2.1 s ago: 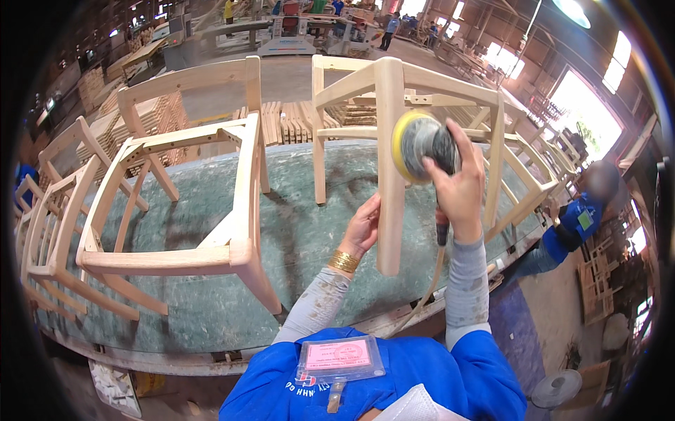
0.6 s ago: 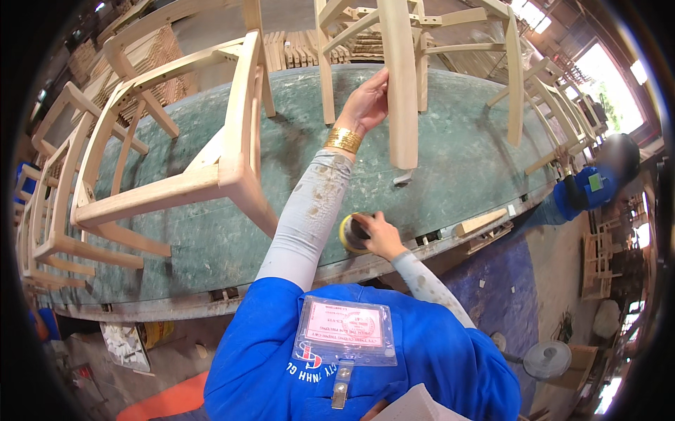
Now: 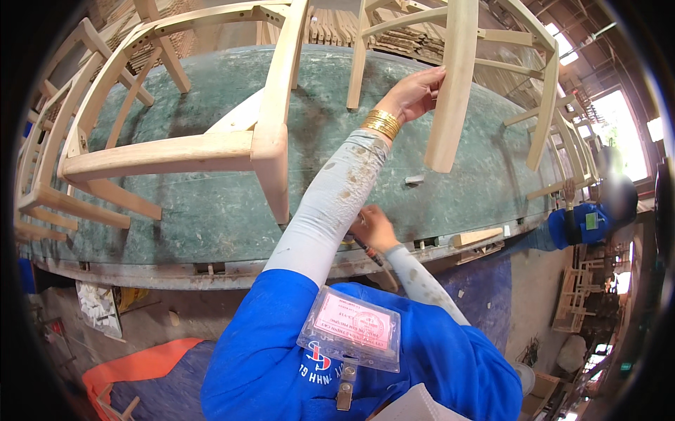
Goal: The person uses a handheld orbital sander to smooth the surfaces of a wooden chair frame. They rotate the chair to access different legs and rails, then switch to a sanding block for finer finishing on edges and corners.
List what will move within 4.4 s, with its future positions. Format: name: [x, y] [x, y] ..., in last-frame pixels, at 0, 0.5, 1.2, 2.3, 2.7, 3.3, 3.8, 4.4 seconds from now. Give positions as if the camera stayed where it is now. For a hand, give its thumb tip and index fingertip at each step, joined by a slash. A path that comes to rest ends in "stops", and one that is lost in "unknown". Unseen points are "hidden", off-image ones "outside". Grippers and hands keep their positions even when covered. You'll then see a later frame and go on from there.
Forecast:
orbital sander with yellow pad: [356, 223] [351, 224] [351, 224] [542, 223] [539, 217] [551, 210] [561, 196] [539, 226]
wooden chair frame: [459, 47] [457, 27] [493, 40] [502, 44] stops
left hand: [444, 69]/[456, 75] [420, 57]/[414, 44] [493, 49]/[491, 44] [514, 46]/[509, 43] [517, 49]/[513, 47] [516, 49]/[512, 45] stops
right hand: [361, 224]/[362, 208] [430, 148]/[445, 138] [528, 194]/[532, 187] [520, 241]/[554, 228] [526, 229]/[554, 214] [540, 221]/[565, 209] [548, 209]/[573, 198] [528, 235]/[554, 225]

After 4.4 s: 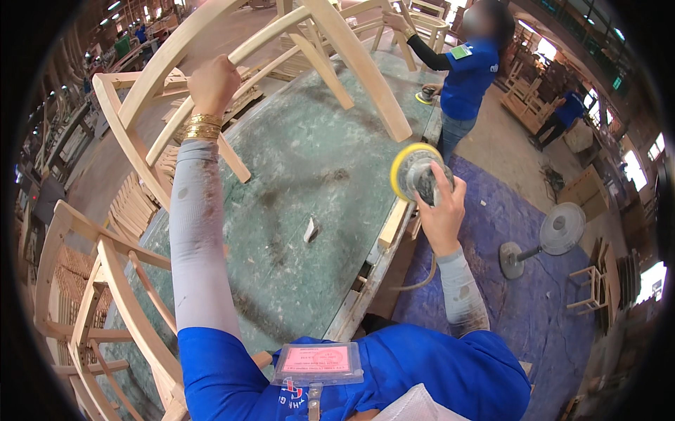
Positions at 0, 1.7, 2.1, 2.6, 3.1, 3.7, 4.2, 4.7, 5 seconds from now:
orbital sander with yellow pad: [421, 175] [299, 298] stops
wooden chair frame: [241, 55] [248, 110] [241, 134] [244, 135] [290, 127] [294, 105] stops
small gray sanding block: [310, 229] [310, 229] [310, 229] [310, 229] [307, 231] [303, 233] [301, 233] [302, 232] [300, 215]
left hand: [230, 68]/[226, 68] [199, 148]/[195, 148] [180, 170]/[176, 171] [187, 165]/[182, 166] [246, 154]/[237, 145] [285, 307]/[275, 302] [302, 338]/[297, 335] [311, 367]/[308, 366] [309, 382]/[299, 383]
right hand: [422, 191]/[433, 161] [354, 275]/[349, 265] [351, 131]/[352, 128] [366, 117]/[368, 119] [373, 106]/[379, 101] [306, 218]/[294, 216] [291, 218]/[288, 214] [307, 230]/[302, 230] [305, 213]/[305, 212]

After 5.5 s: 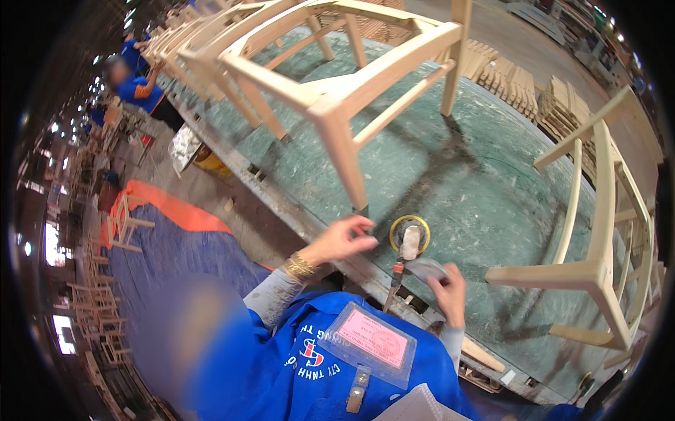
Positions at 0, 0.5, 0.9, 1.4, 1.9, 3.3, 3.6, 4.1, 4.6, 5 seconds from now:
orbital sander with yellow pad: [409, 237] [409, 237] [409, 237] [409, 237] [409, 237] [436, 239] [435, 239] [498, 218] [412, 227] [395, 229]
wooden chair frame: [343, 63] [343, 63] [365, 81] [379, 67] [397, 60] [377, 26] [373, 23] [374, 27] [385, 32] [388, 34]
small gray sanding block: [426, 270] [203, 279] hidden hidden hidden hidden hidden hidden hidden hidden
left hand: [370, 242]/[369, 223] [199, 284]/[195, 278] [200, 292]/[194, 286] [410, 202]/[395, 176] [244, 100]/[266, 107] [248, 23]/[265, 35] [246, 23]/[264, 37] [238, 37]/[259, 56] [232, 47]/[265, 61] [248, 49]/[275, 57]
right hand: [429, 281]/[435, 275] [449, 161]/[450, 155] [467, 144]/[463, 138] [472, 95]/[463, 95] [436, 86]/[435, 84] [435, 243]/[445, 226] [434, 246]/[446, 226] [492, 243]/[528, 220] [419, 246]/[435, 211] [402, 246]/[411, 210]

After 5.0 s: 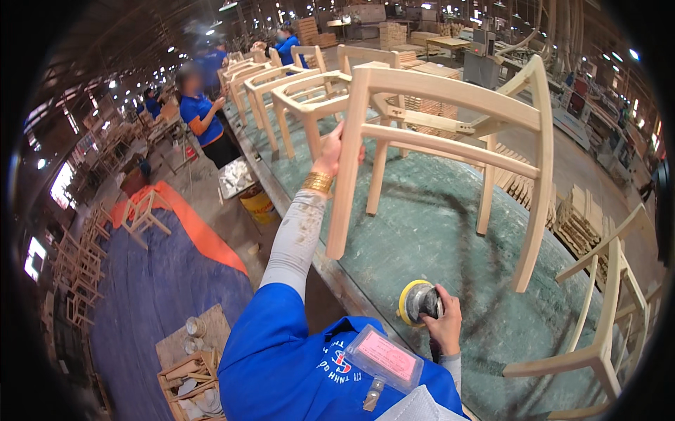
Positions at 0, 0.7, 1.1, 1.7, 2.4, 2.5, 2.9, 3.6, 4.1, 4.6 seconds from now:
orbital sander with yellow pad: [421, 302] [411, 281] [406, 262] [399, 130] [429, 122] [448, 118] [450, 114] [502, 168] [476, 261] [512, 132]
wooden chair frame: [443, 137] [429, 135] [420, 137] [394, 135] [402, 142] [399, 143] [403, 142] [429, 144] [444, 140] [453, 153]
left hand: [341, 118]/[360, 133] [355, 127]/[372, 137] [359, 125]/[378, 141] [357, 149]/[377, 160] [356, 155]/[378, 169] [355, 156]/[377, 171] [356, 159]/[378, 171] [354, 148]/[374, 160] [348, 132]/[368, 144] [341, 149]/[357, 166]
right hand: [425, 317]/[439, 286] [387, 291]/[409, 262] [369, 267]/[389, 238] [364, 132]/[371, 93] [393, 128]/[402, 87] [415, 119]/[429, 82] [415, 115]/[433, 81] [476, 167]/[509, 142] [462, 262]/[497, 251] [506, 140]/[535, 116]

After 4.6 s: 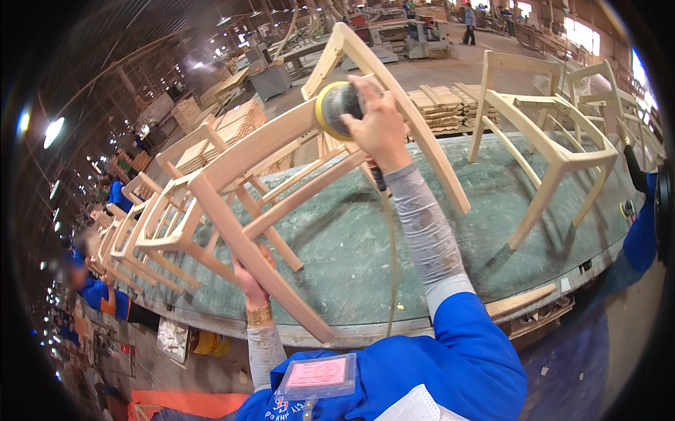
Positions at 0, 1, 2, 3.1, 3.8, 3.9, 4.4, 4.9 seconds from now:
orbital sander with yellow pad: [342, 109] [421, 282] [426, 272] [295, 271] [306, 280] [303, 271] [305, 288] [303, 276]
wooden chair frame: [311, 168] [294, 162] [266, 172] [262, 182] [259, 176] stops
left hand: [230, 249]/[254, 250] [203, 213]/[230, 210] [213, 200]/[244, 198] [221, 206]/[249, 195] [224, 204]/[248, 195] stops
right hand: [345, 120]/[353, 81] [420, 287]/[425, 260] [417, 279]/[432, 256] [286, 301]/[270, 270] [289, 301]/[275, 270] [290, 298]/[276, 266] [290, 309]/[273, 279] [286, 298]/[272, 268]

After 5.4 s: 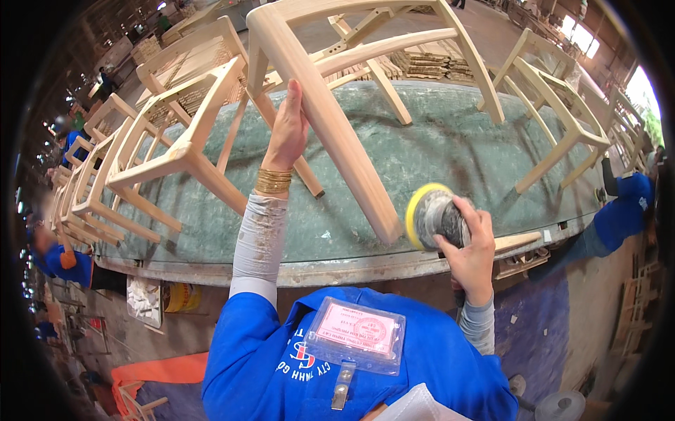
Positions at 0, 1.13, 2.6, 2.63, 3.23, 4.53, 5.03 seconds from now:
orbital sander with yellow pad: [438, 218] [449, 221] [465, 208] [465, 208] [444, 209] [538, 55] [540, 54]
wooden chair frame: [361, 61] [365, 58] [410, 49] [410, 50] [398, 38] [398, 55] [400, 56]
left hand: [291, 83]/[320, 81] [293, 91]/[317, 91] [296, 117]/[285, 108] [295, 117]/[284, 108] [306, 81]/[293, 86] [328, 154]/[309, 146] [330, 155]/[310, 148]
right hand: [440, 238]/[454, 198] [450, 222]/[465, 201] [485, 184]/[487, 181] [483, 182]/[485, 179] [436, 214]/[457, 196] [542, 67]/[559, 42] [545, 73]/[563, 45]

